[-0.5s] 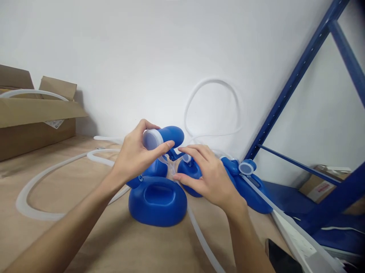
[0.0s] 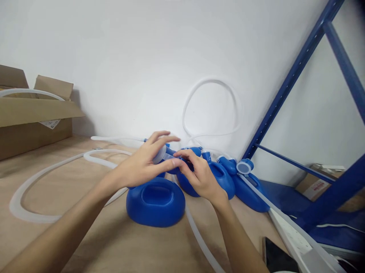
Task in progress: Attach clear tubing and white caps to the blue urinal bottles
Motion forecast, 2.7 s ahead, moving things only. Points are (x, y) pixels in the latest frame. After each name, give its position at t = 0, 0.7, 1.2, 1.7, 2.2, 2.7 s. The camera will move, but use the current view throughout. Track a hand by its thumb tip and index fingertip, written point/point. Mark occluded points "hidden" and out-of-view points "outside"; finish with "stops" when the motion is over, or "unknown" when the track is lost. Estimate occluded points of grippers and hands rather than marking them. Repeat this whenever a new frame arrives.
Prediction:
blue urinal bottle: (156, 202) (156, 202) (156, 202) (156, 202) (156, 202) (149, 207)
blue funnel with white cap: (164, 158) (168, 165) (169, 163) (169, 159) (156, 165) (131, 158)
left hand: (179, 157)/(179, 143) (177, 158)/(172, 163) (174, 159)/(177, 161) (175, 159)/(180, 160) (160, 166)/(165, 146) (144, 134)/(133, 138)
right hand: (177, 161)/(172, 157) (182, 158)/(175, 159) (179, 163)/(181, 161) (181, 166)/(185, 164) (179, 160)/(176, 156) (159, 198)/(162, 190)

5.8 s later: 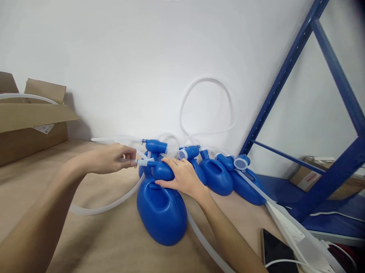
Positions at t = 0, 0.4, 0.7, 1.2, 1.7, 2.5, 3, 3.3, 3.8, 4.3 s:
clear corrugated tube: (74, 208) (79, 208) (82, 208) (95, 203) (87, 179) (88, 194) (97, 169) (91, 179) stops
left hand: (139, 164)/(127, 168) (149, 166)/(134, 174) (151, 164)/(142, 170) (157, 164)/(144, 172) (162, 160)/(148, 172) (144, 170)/(143, 164) (155, 174)/(142, 179) (157, 167)/(146, 179) (162, 167)/(145, 174) (161, 164)/(148, 171)

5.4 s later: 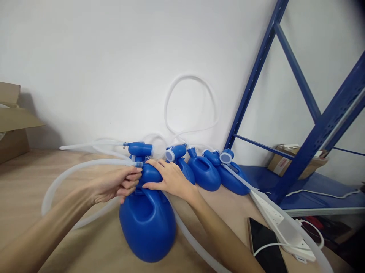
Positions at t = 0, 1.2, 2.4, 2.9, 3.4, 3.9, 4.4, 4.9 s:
blue urinal bottle: (148, 224) (142, 226) (141, 223) (141, 226) (142, 232) (128, 249) (72, 230) (62, 173)
blue funnel with white cap: (151, 174) (150, 175) (160, 172) (151, 166) (143, 184) (135, 186) (85, 175) (59, 147)
clear corrugated tube: (47, 200) (50, 218) (51, 193) (21, 217) outside hidden outside outside
left hand: (145, 168)/(128, 178) (130, 170)/(128, 163) (139, 169)/(138, 168) (136, 168)/(119, 180) (118, 202)/(101, 219) (136, 253)/(136, 214) (93, 218)/(94, 187) (74, 171)/(77, 165)
right hand: (141, 188)/(145, 162) (141, 187)/(147, 162) (153, 186)/(153, 159) (156, 219)/(166, 195) (141, 209)/(168, 205) (129, 209)/(150, 214) (150, 238)/(143, 218) (147, 234)/(145, 230)

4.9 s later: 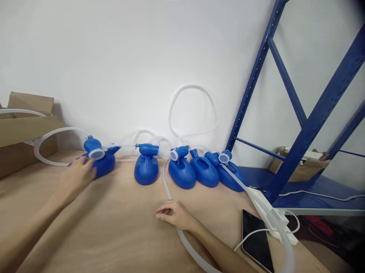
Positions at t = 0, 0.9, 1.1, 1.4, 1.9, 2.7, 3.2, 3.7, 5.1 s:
blue urinal bottle: (98, 165) (88, 174) stops
blue urinal bottle: (146, 171) (145, 189) (144, 186) (146, 190) (142, 193) (140, 193) (147, 195) (146, 198) (139, 203)
blue funnel with white cap: (148, 149) (157, 164) (158, 166) (160, 167) (160, 166) (158, 168) (159, 168) (160, 170) (156, 172)
clear corrugated tube: (121, 147) (120, 150) (118, 148) (120, 151) (120, 150) (124, 153) (111, 158) stops
white plastic cap: (159, 151) (171, 165) (172, 166) (174, 167) (174, 170) (172, 170) (173, 169) (176, 168) (174, 179)
left hand: (100, 166)/(100, 162) (151, 185)/(142, 181) (144, 185)/(140, 181) (144, 169)/(137, 171) (148, 159)/(143, 167) (143, 166)/(137, 164) (151, 172)/(155, 162) (147, 177)/(150, 160) (156, 180)/(157, 163)
right hand: (156, 216)/(155, 214) (160, 175)/(171, 157) (158, 166)/(164, 156) (161, 172)/(164, 162) (160, 174)/(162, 161) (159, 178)/(158, 160) (159, 176)/(158, 159) (161, 177)/(164, 160) (171, 187)/(164, 163)

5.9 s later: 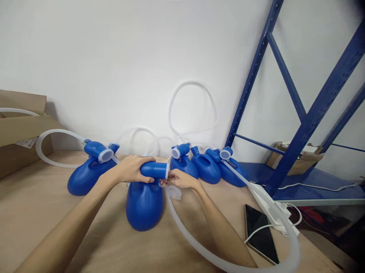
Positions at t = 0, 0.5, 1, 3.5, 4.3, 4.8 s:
blue urinal bottle: (144, 206) (142, 206) (140, 207) (130, 210) (134, 212) (133, 213)
blue funnel with white cap: (154, 170) (153, 170) (151, 170) (140, 170) (143, 182) (137, 185)
white plastic cap: (174, 191) (164, 195) (162, 193) (157, 187) (158, 192) (158, 192)
left hand: (155, 180)/(155, 163) (153, 179)/(154, 162) (150, 179)/(152, 163) (138, 183)/(142, 162) (138, 162)/(140, 157) (135, 168)/(137, 170)
right hand: (161, 184)/(162, 185) (155, 182)/(156, 184) (152, 185)/(152, 175) (150, 195)/(152, 179) (151, 193)/(149, 172) (144, 195)/(143, 173)

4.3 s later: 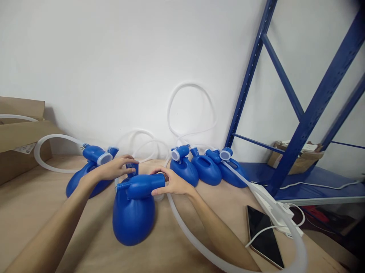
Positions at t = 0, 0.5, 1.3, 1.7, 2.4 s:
blue urinal bottle: (134, 217) (133, 218) (134, 220) (136, 221) (149, 206)
blue funnel with white cap: (143, 186) (137, 188) (139, 190) (139, 186) (162, 169)
left hand: (137, 165)/(139, 160) (134, 171)/(136, 173) (129, 170)/(136, 164) (132, 164)/(135, 163) (126, 165)/(130, 163)
right hand: (151, 197)/(148, 175) (144, 198)/(142, 176) (147, 199)/(145, 177) (148, 180)/(152, 159) (173, 156)/(175, 154)

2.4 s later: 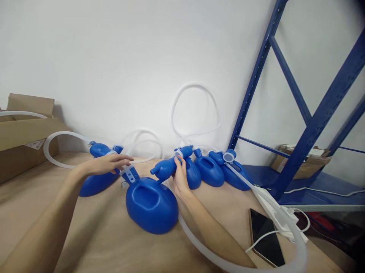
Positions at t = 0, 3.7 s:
blue urinal bottle: (152, 206) (164, 233)
blue funnel with white cap: (165, 169) (157, 197)
left hand: (130, 164)/(134, 162) (53, 174)/(63, 169)
right hand: (176, 156)/(178, 155) (153, 170)/(149, 174)

